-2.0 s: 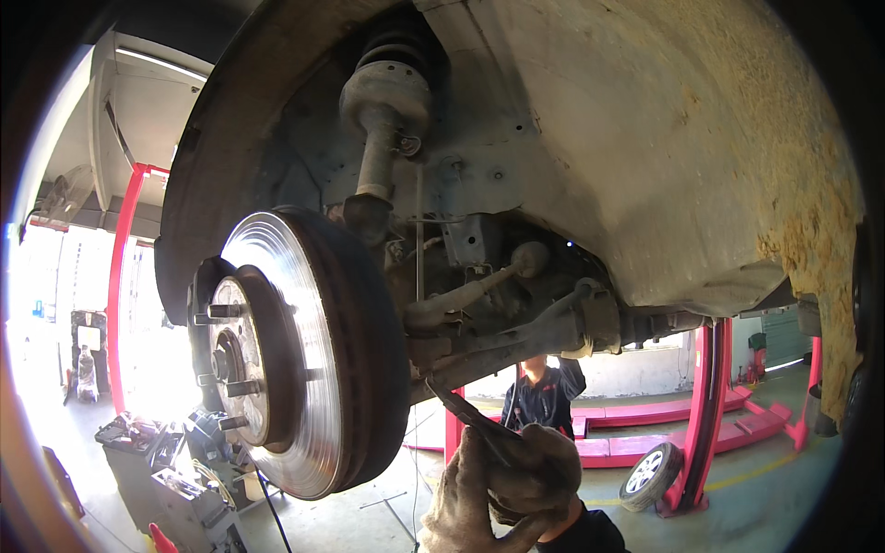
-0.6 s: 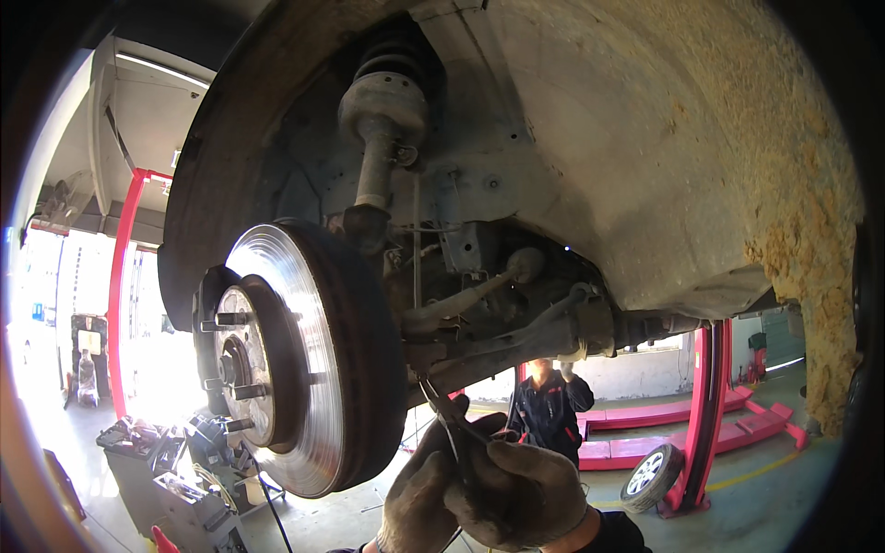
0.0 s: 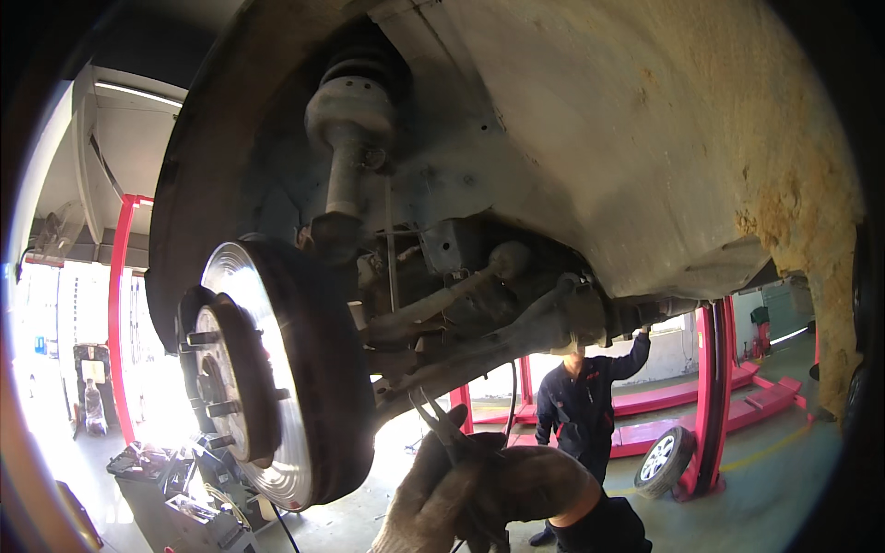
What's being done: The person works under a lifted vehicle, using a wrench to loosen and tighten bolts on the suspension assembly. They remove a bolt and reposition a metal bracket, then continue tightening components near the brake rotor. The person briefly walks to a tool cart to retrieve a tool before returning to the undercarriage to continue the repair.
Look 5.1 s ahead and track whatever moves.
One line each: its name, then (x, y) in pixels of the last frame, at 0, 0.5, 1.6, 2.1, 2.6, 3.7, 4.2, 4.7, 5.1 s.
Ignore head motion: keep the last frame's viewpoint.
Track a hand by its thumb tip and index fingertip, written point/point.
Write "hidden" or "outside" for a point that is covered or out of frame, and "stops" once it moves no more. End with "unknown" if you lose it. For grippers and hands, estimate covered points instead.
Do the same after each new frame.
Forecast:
dark-handled pliers: (448, 434) (446, 453) (450, 404) (445, 397) (458, 396) (466, 392) (454, 387) (460, 402) (462, 394)
left hand: (462, 465)/(473, 441) (424, 444)/(450, 421) (422, 387)/(414, 334) (443, 413)/(407, 370) (432, 407)/(436, 375) (447, 395)/(445, 389) (443, 392)/(448, 389) (444, 405)/(440, 373) (452, 400)/(454, 373)
right hand: (519, 446)/(466, 473) (500, 460)/(454, 494) (472, 442)/(475, 430) (470, 421)/(457, 407) (518, 420)/(529, 388) (512, 406)/(477, 381) (494, 411)/(494, 391) (513, 423)/(529, 398) (512, 415)/(518, 387)

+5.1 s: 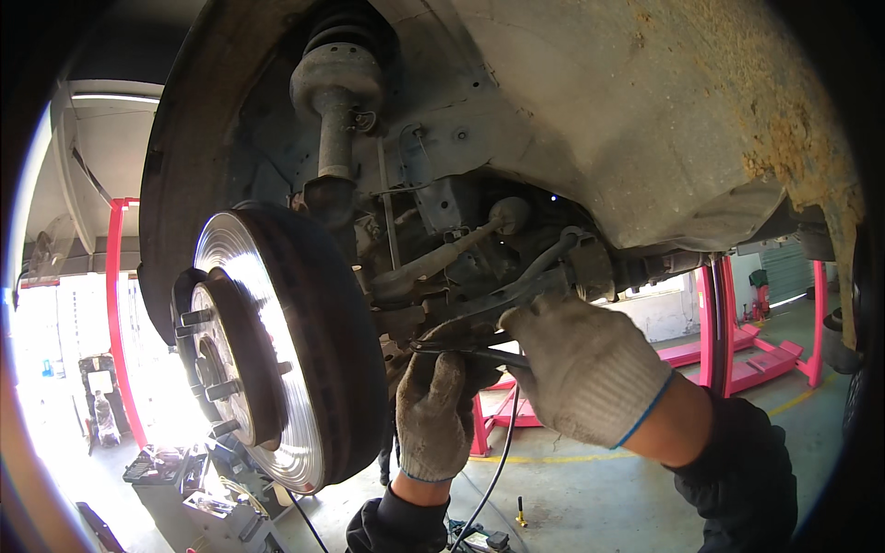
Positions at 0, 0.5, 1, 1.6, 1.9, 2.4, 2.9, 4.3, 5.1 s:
dark-handled pliers: (473, 351) (468, 390) (462, 410) (446, 379) (445, 372) (452, 354) (476, 365) (476, 354) (481, 357)
left hand: (463, 358)/(462, 330) (453, 378)/(458, 361) (436, 380)/(454, 371) (469, 398)/(476, 380) (449, 383)/(463, 367) (445, 380)/(463, 360) (461, 371)/(470, 338) (469, 364)/(474, 333) (479, 367)/(475, 338)
right hand: (526, 370)/(529, 341) (488, 423)/(498, 367) (491, 457)/(464, 464) (477, 426)/(448, 428) (473, 414)/(448, 396) (486, 390)/(453, 361) (493, 403)/(473, 369) (499, 395)/(474, 347) (499, 381)/(492, 352)

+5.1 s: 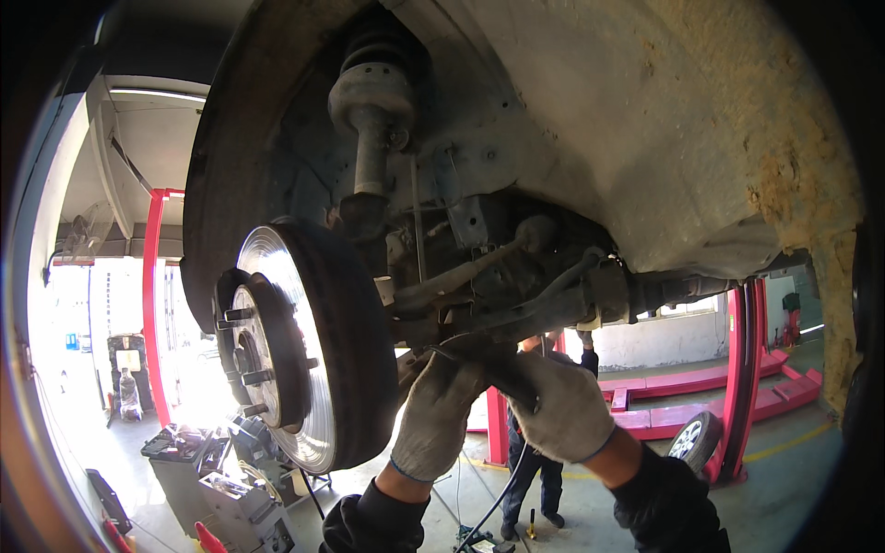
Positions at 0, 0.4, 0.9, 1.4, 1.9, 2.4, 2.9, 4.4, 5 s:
dark-handled pliers: (491, 368) (479, 378) (471, 407) (454, 399) (458, 394) (457, 396) (461, 396) (497, 424) (493, 378)
small metal cotter pin: hidden hidden hidden hidden hidden hidden hidden (458, 426) (425, 448)
left hand: (488, 377)/(486, 350) (482, 377)/(492, 351) (461, 390)/(473, 367) (424, 388)/(450, 367) (437, 388)/(456, 371) (435, 399)/(456, 371) (446, 390)/(461, 373) (491, 419)/(487, 404) (427, 476)/(421, 446)
right hand: (506, 391)/(502, 364) (494, 418)/(509, 380) (484, 447)/(460, 425) (490, 458)/(450, 432) (512, 432)/(459, 431) (507, 428)/(456, 438) (518, 404)/(480, 436) (482, 488)/(490, 408) (478, 380)/(486, 348)

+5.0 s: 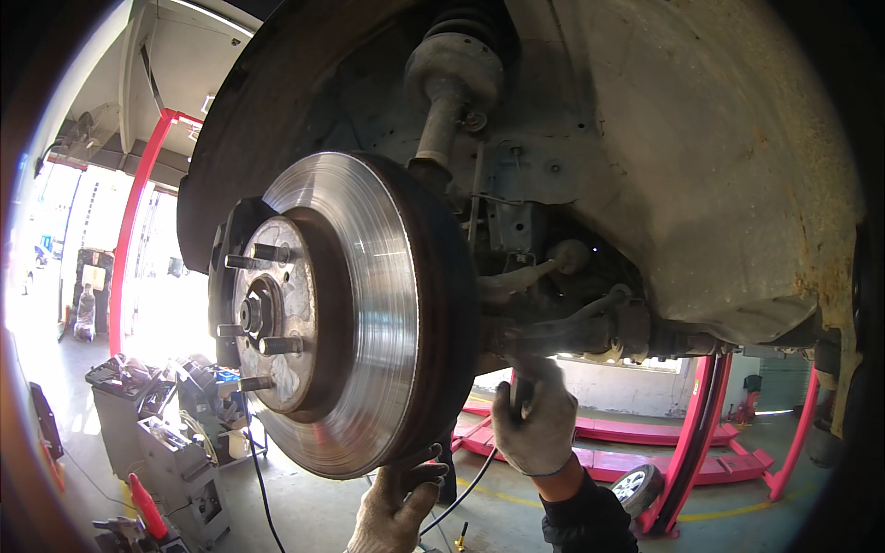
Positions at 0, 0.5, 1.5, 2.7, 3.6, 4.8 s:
dark-handled pliers: (521, 391) (551, 395) (580, 370) (505, 386) (515, 356) hidden
left hand: (434, 485)/(423, 450) (434, 488)/(424, 450) (439, 487)/(437, 456) (494, 408)/(500, 370) (488, 400)/(501, 367) (449, 418)/(460, 394)
right hand: (503, 390)/(523, 359) (505, 384)/(528, 368) (522, 394)/(547, 358) (492, 409)/(512, 379) (527, 360)/(528, 338) (530, 334)/(538, 327)

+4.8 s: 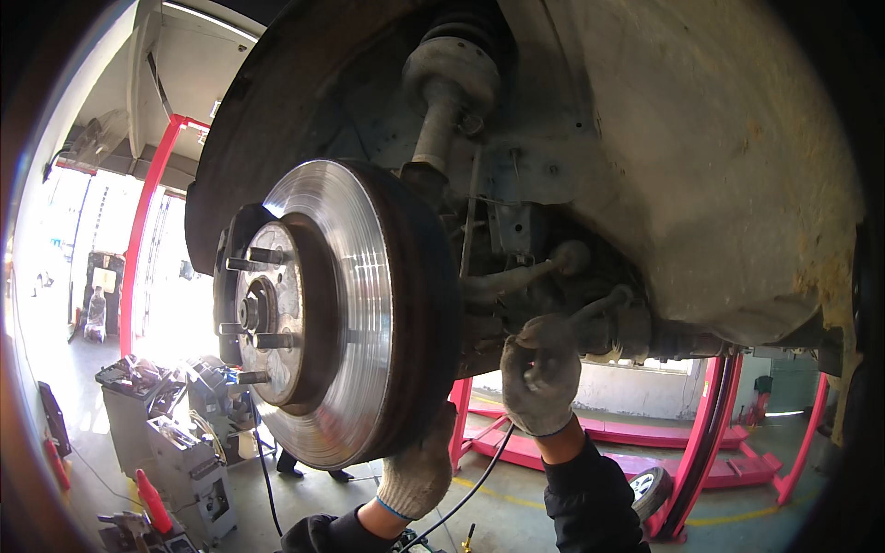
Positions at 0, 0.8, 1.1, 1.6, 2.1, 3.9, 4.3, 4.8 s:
dark-handled pliers: hidden hidden (337, 550) (339, 535) (355, 449) (383, 390) (384, 390) (354, 403)
left hand: (433, 422)/(444, 399) outside (330, 543)/(326, 538) (324, 538)/(307, 521) (329, 449)/(344, 405) (372, 386)/(338, 329) (362, 386)/(332, 338) (324, 389)/(291, 363)
right hand: (510, 342)/(516, 336) outside outside/(335, 544) (365, 545)/(347, 523) (374, 460)/(368, 429) (408, 400)/(404, 387) (417, 412)/(414, 398) (400, 422)/(392, 412)

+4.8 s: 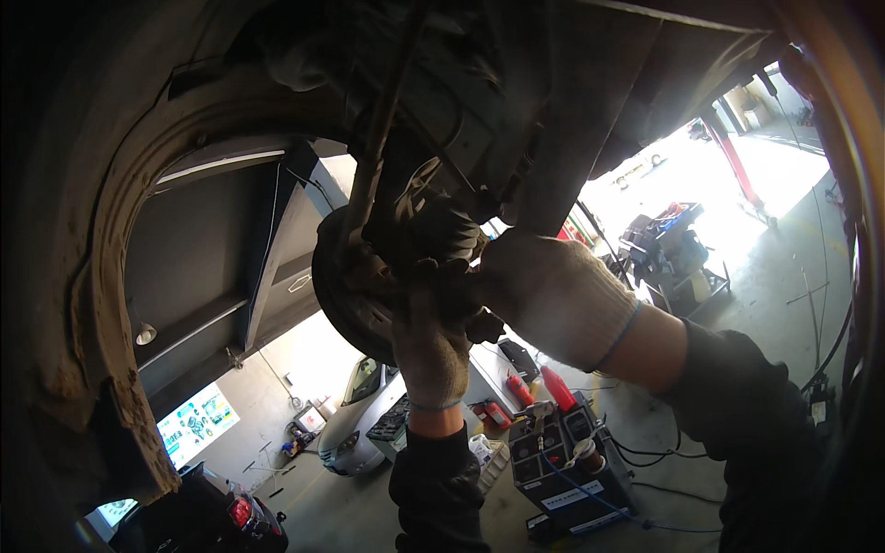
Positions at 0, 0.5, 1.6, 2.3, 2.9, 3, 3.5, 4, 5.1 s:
dark-handled pliers: (454, 288) (423, 270) hidden hidden (430, 273) (428, 275) (438, 279) hidden hidden
left hand: (422, 289)/(423, 271) (413, 265)/(368, 228) (434, 242)/(392, 222) (407, 313)/(406, 263) (381, 277)/(365, 241) (384, 275)/(362, 243) (384, 316)/(390, 289) (421, 329)/(329, 311) (421, 325)/(336, 293)
right hand: (484, 299)/(485, 284) (471, 305)/(461, 292) (477, 289)/(479, 273) (502, 294)/(500, 276) (481, 308)/(461, 274) (481, 308)/(448, 275) (479, 299)/(455, 267) (387, 291)/(362, 280) (381, 261)/(361, 250)

